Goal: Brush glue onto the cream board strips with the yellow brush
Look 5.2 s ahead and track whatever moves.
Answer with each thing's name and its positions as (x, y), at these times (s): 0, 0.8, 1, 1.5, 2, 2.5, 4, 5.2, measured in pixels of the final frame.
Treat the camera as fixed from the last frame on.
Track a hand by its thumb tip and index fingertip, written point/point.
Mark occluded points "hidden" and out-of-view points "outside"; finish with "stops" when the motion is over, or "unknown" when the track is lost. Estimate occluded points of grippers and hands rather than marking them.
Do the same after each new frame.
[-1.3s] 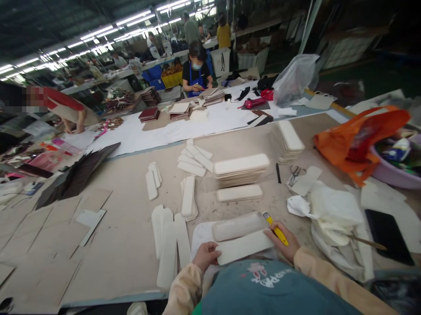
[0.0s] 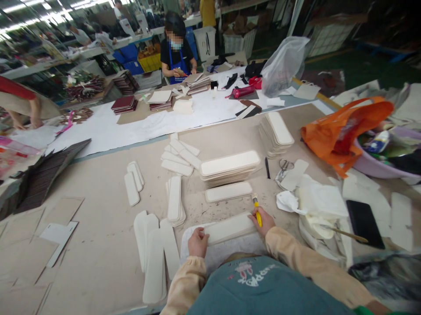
yellow glue brush: (257, 213) (258, 211) (257, 211) (261, 217) (294, 215) (330, 212) (306, 202) (259, 181)
thin white lining strip: (229, 228) (229, 229) (229, 229) (231, 230) (255, 237) (278, 249) (266, 227) (229, 189)
cream board strip: (229, 230) (229, 230) (229, 230) (231, 232) (259, 241) (286, 257) (269, 231) (229, 190)
left hand: (206, 235)/(204, 231) (206, 235)/(204, 231) (207, 236)/(204, 233) (213, 237)/(208, 226) (243, 238)/(239, 240) (263, 245)/(257, 244) (249, 245)/(248, 239) (207, 192)/(207, 193)
right hand: (251, 215)/(254, 215) (252, 219)/(254, 214) (252, 219)/(254, 214) (255, 224)/(260, 222) (281, 223)/(291, 218) (315, 219)/(324, 214) (295, 204)/(301, 204) (251, 182)/(257, 183)

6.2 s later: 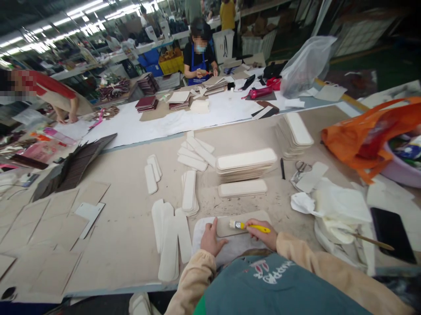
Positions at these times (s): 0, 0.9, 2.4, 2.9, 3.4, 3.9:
yellow glue brush: (251, 227) (259, 222) (334, 233) (383, 248) (376, 240) (380, 251)
left hand: (226, 241)/(215, 218) (224, 237)/(217, 219) (223, 236)/(215, 219) (221, 238)/(211, 222) (222, 247)/(211, 232) (223, 245)/(214, 233)
right hand: (247, 228)/(245, 230) (255, 222)/(253, 223) (328, 227)/(319, 230) (372, 241)/(366, 242) (364, 237)/(356, 234) (374, 252)/(362, 247)

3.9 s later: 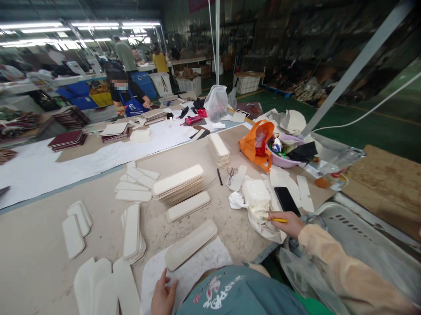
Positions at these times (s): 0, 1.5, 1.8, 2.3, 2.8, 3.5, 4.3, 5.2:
yellow glue brush: (275, 219) (213, 237) (182, 248) (178, 249) (199, 234) (218, 222) (183, 250) (219, 229)
left hand: (175, 278)/(166, 270) (177, 273)/(166, 251) (176, 274)/(168, 251) (175, 273)/(167, 251) stops
right hand: (272, 222)/(268, 221) (211, 236)/(212, 239) (179, 247)/(181, 250) (174, 249)/(176, 252) (196, 233)/(198, 236) (215, 219)/(217, 223) (181, 250)/(182, 253) (216, 229)/(217, 231)

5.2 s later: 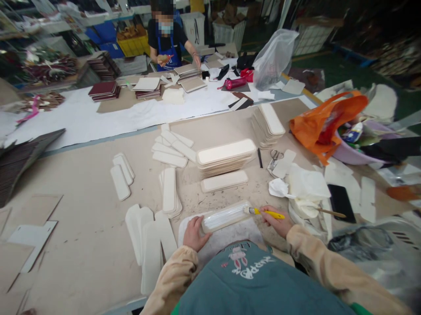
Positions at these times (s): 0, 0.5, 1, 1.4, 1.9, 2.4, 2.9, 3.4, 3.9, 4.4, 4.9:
yellow glue brush: (264, 213) (221, 223) (264, 208) (290, 209) (293, 212) (297, 216) (288, 212) (274, 215) (261, 206) (253, 196) (252, 196)
thin white lining strip: (166, 234) (166, 234) (166, 234) (166, 234) (166, 234) (167, 233) (191, 243) (246, 235) (233, 223) (228, 215) (228, 215)
left hand: (209, 234)/(204, 216) (210, 236)/(203, 217) (210, 235)/(203, 217) (167, 243)/(162, 238) (159, 261)/(156, 255) (176, 254)/(171, 252) (194, 264)/(196, 260) (229, 253)/(229, 245) (212, 233)/(212, 235) (205, 225)/(202, 222) (205, 226)/(201, 222)
right hand: (262, 212)/(260, 214) (219, 224)/(219, 226) (263, 208)/(261, 208) (288, 206)/(284, 205) unknown

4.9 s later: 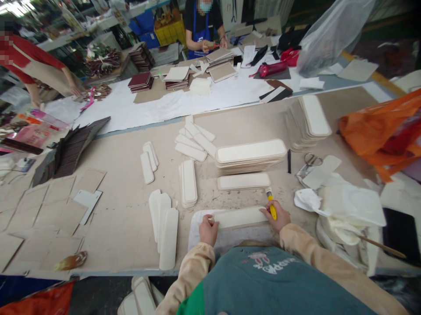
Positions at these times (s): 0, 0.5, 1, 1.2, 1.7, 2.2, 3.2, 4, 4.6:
yellow glue brush: (271, 204) (277, 204) (275, 205) (275, 205) (275, 206) (277, 208) (273, 209) (292, 238) (283, 242)
thin white lining strip: (241, 217) (240, 217) (240, 217) (239, 217) (240, 217) (241, 217) (242, 213) (251, 234) (222, 223)
cream board strip: (241, 220) (241, 220) (241, 220) (241, 220) (241, 220) (241, 219) (247, 224) (261, 262) (226, 245)
left hand: (216, 223)/(212, 217) (216, 222)/(213, 217) (216, 222)/(214, 217) (217, 222)/(214, 217) (217, 223)/(213, 221) (216, 226)/(213, 227) (242, 215)/(237, 210) (249, 243)/(246, 224) (180, 223)/(177, 214)
right hand: (263, 209)/(268, 209) (268, 210)/(273, 207) (266, 212)/(271, 209) (267, 213)/(271, 210) (266, 214)/(270, 209) (268, 216)/(273, 212) (260, 222)/(271, 215) (272, 247)/(287, 238) (269, 255)/(281, 247)

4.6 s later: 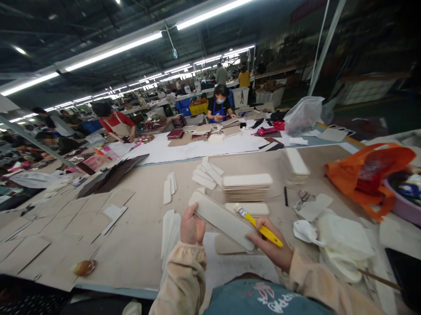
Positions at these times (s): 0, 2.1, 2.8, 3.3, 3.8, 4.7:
yellow glue brush: (259, 227) hidden (224, 256) (250, 253) (255, 255) (236, 238)
thin white lining strip: (222, 220) outside hidden hidden hidden hidden
cream board strip: (222, 222) outside hidden hidden hidden hidden
left hand: (198, 203)/(197, 198) outside unknown

